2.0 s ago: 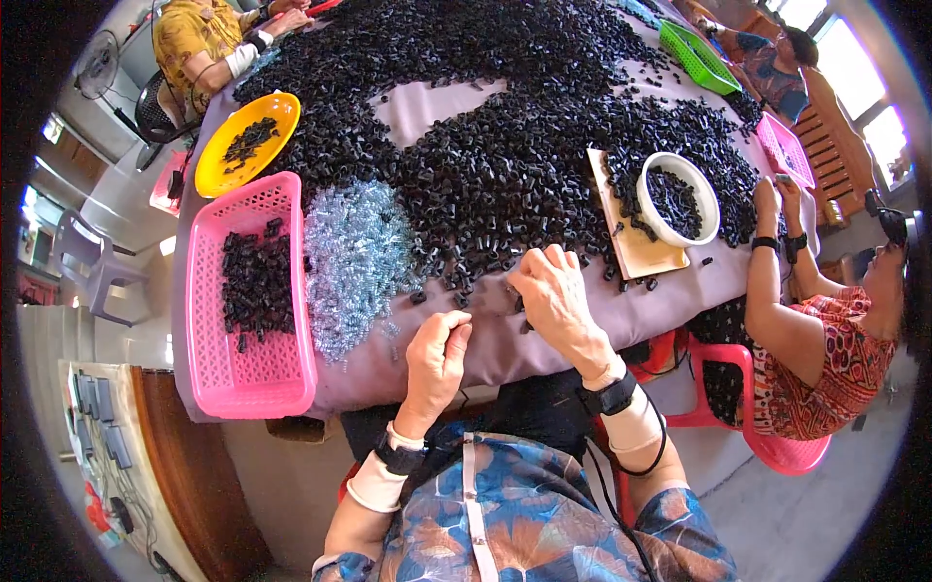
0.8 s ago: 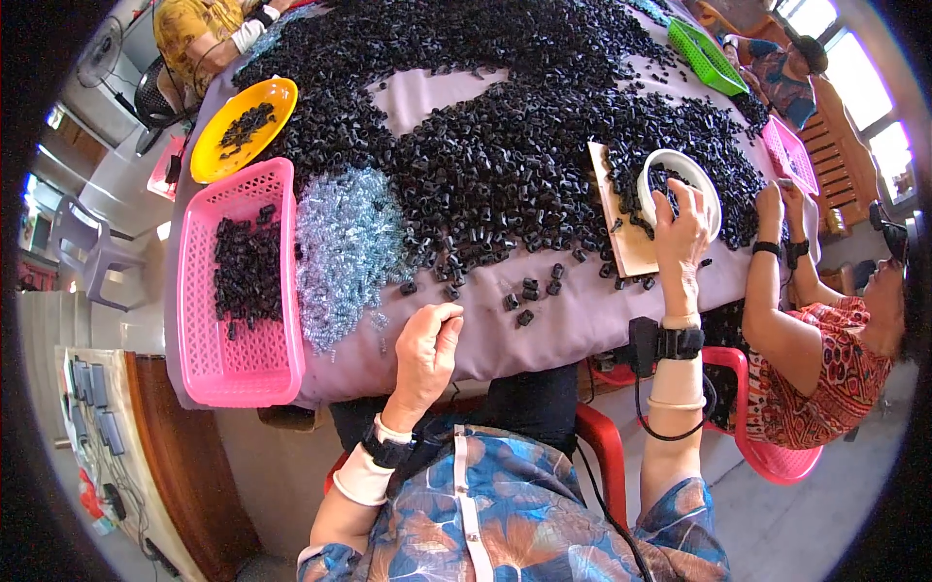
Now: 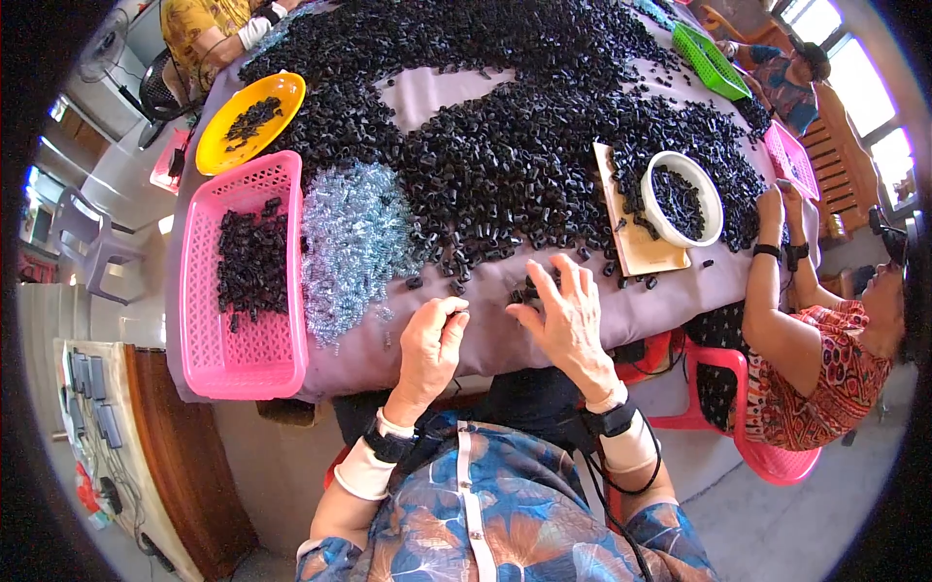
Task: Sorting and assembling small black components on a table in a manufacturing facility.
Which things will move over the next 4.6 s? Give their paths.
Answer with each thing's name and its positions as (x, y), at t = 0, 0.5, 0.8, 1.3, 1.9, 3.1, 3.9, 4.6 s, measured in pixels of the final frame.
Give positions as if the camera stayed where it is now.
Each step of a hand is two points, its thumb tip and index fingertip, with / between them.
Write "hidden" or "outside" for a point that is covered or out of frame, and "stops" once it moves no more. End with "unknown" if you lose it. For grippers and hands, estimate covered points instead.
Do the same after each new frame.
small cluster of black components: (527, 292) (537, 273) (537, 264) hidden hidden hidden hidden hidden
right hand: (520, 302)/(535, 266) (530, 281)/(541, 251) (525, 269)/(537, 232) (506, 273)/(498, 244) (518, 273)/(519, 260) (522, 282)/(525, 257) (516, 277)/(525, 240) (510, 271)/(514, 262)

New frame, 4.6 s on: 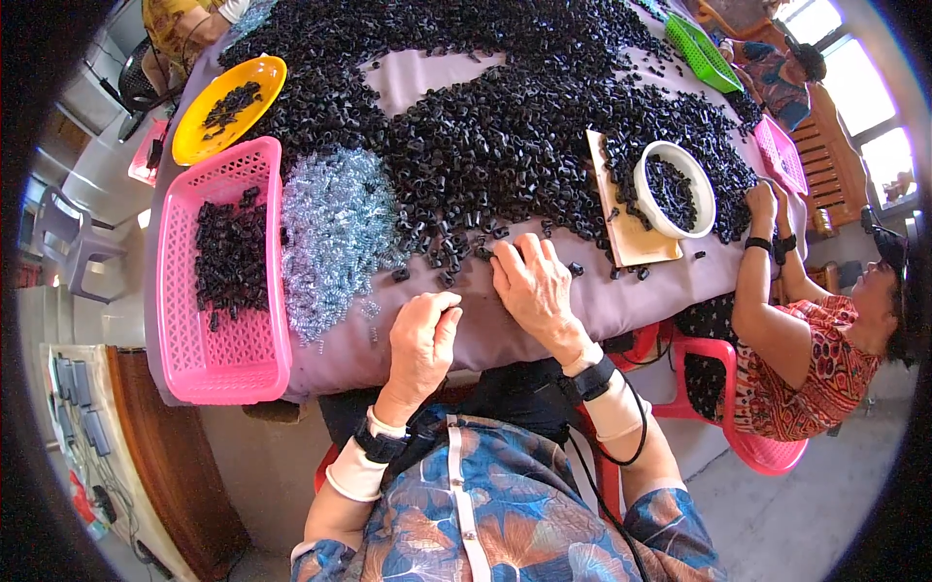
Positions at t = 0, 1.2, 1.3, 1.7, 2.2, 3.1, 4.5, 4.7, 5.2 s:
handful of black components: hidden hidden hidden hidden hidden (463, 262) (524, 269) stops
left hand: (457, 311)/(454, 302) (475, 325)/(469, 322) (479, 325)/(474, 319) (467, 327)/(471, 309) (449, 306)/(446, 291) (436, 290)/(432, 276) (455, 320)/(457, 305) (451, 317)/(455, 301) (450, 288)/(456, 276)
right hand: (498, 263)/(503, 253) (304, 80)/(319, 86) (316, 71)/(320, 80) (381, 128)/(373, 129) (554, 291)/(553, 286) (460, 263)/(456, 238) (526, 320)/(524, 313) (526, 297)/(526, 289) (502, 275)/(506, 268)

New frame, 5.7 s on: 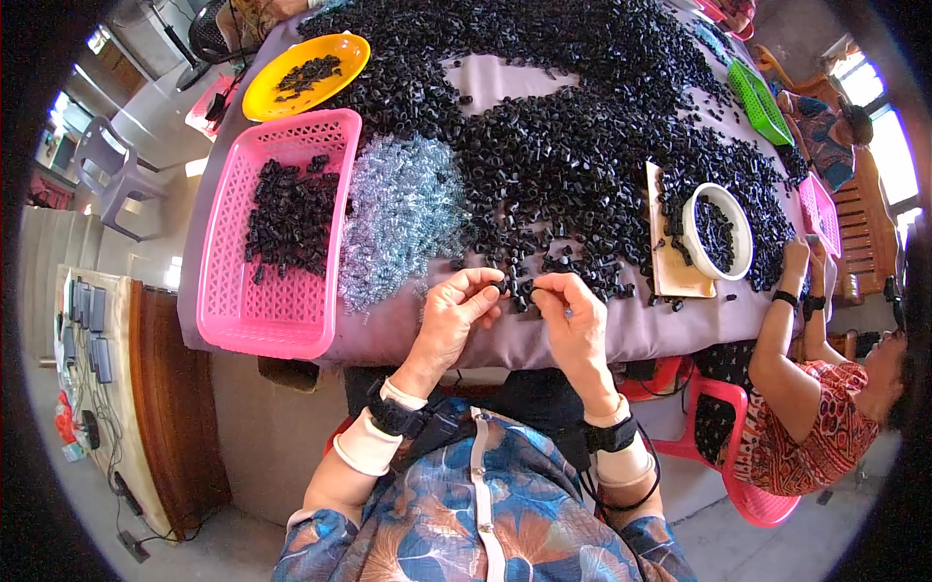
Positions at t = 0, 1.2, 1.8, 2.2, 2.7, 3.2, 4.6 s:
small black plastic cap: (499, 285) (404, 287) (455, 297) (477, 298) (492, 288) (496, 278) (501, 285)
small black plastic component: (533, 290) hidden (493, 307) (506, 306) (521, 289) (512, 285) hidden
left hand: (494, 289)/(500, 276) (395, 289)/(398, 275) (448, 298)/(452, 285) (472, 300)/(479, 288) (482, 283)/(494, 273) (484, 280)/(490, 267) (493, 288)/(503, 280)
right hand: (540, 294)/(541, 285) (441, 329)/(431, 318) (481, 313)/(479, 304) (488, 308)/(492, 299) (503, 290)/(506, 276) (517, 294)/(508, 277) (497, 299)/(508, 294)

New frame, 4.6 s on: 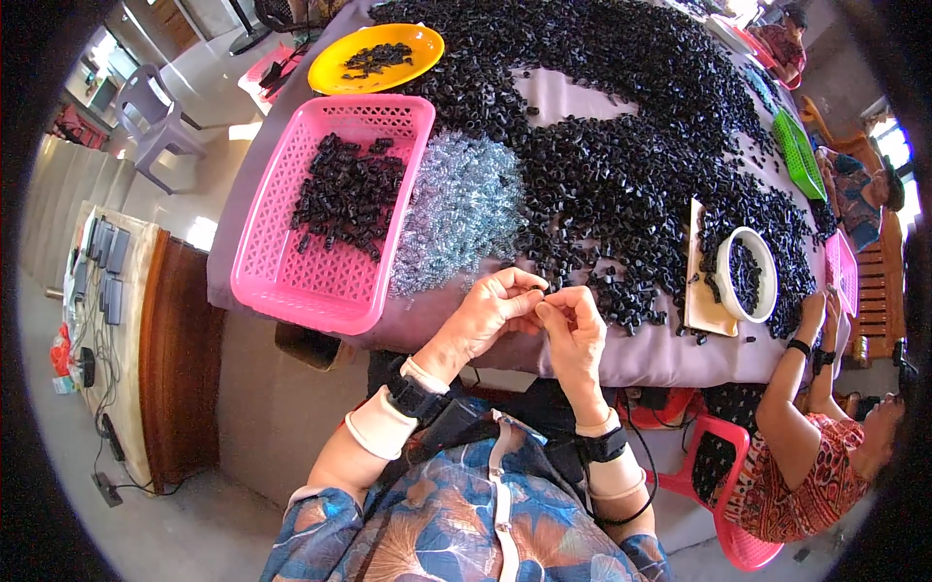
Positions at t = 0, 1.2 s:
right hand: (538, 305)/(550, 302) (534, 323)/(542, 288)

